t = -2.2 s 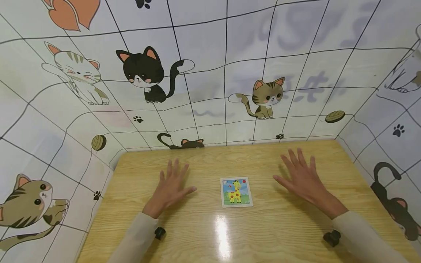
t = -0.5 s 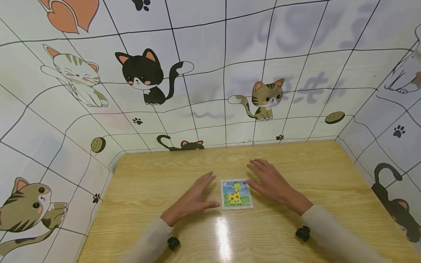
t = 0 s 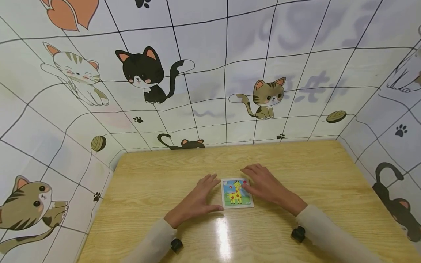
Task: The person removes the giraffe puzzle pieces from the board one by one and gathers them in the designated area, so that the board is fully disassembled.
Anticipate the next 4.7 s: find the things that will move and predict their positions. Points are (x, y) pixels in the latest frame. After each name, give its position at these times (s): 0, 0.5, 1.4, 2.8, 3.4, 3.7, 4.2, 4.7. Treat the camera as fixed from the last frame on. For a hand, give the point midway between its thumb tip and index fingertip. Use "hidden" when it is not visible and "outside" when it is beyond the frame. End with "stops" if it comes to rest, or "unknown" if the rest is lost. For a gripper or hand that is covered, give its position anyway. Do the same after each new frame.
right hand: (244, 179) (238, 184) (233, 186) (232, 185) stops

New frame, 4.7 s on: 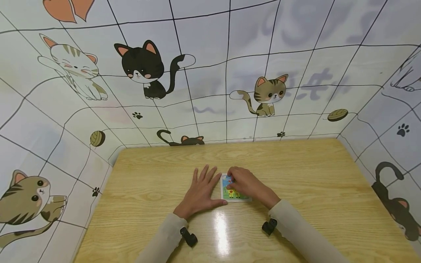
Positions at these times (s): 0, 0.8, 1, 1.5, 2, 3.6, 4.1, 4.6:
blue puzzle piece with white cloud: (227, 180) (227, 180) (227, 179) (227, 179) (230, 179) (253, 180) stops
right hand: (229, 182) (231, 178) (230, 178) (230, 178) (236, 175) (258, 176) stops

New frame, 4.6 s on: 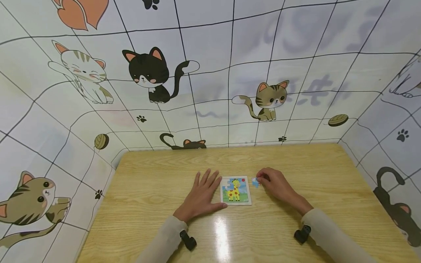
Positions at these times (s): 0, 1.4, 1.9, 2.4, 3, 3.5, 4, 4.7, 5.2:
right hand: (260, 179) (241, 183) (237, 183) stops

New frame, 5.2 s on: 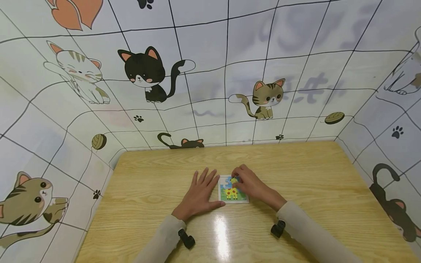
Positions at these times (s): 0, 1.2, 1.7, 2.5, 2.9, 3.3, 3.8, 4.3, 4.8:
puzzle piece with giraffe head: (232, 180) (237, 176) (250, 175) (264, 179) (265, 180) (265, 180) (264, 179) (262, 180) hidden
right hand: (235, 181) (241, 174) (253, 173) (269, 177) (270, 177) (269, 177) (269, 178) (265, 176) (255, 178)

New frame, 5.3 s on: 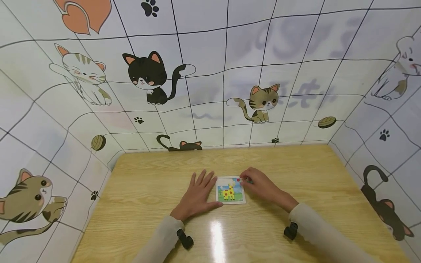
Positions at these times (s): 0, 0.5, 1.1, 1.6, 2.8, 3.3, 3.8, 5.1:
blue puzzle piece with red dot: (237, 181) (237, 181) (237, 181) (238, 181) (237, 180) (245, 178) (255, 176) (271, 180)
right hand: (243, 181) (241, 184) (240, 185) (241, 184) (240, 179) (247, 176) (257, 174) (275, 177)

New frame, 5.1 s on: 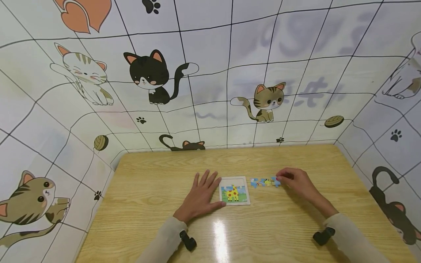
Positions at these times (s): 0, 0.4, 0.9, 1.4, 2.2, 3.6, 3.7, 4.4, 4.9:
right hand: (280, 178) (280, 178) (279, 179) (279, 179) (277, 178) (244, 184) (243, 185) (233, 190) (232, 192)

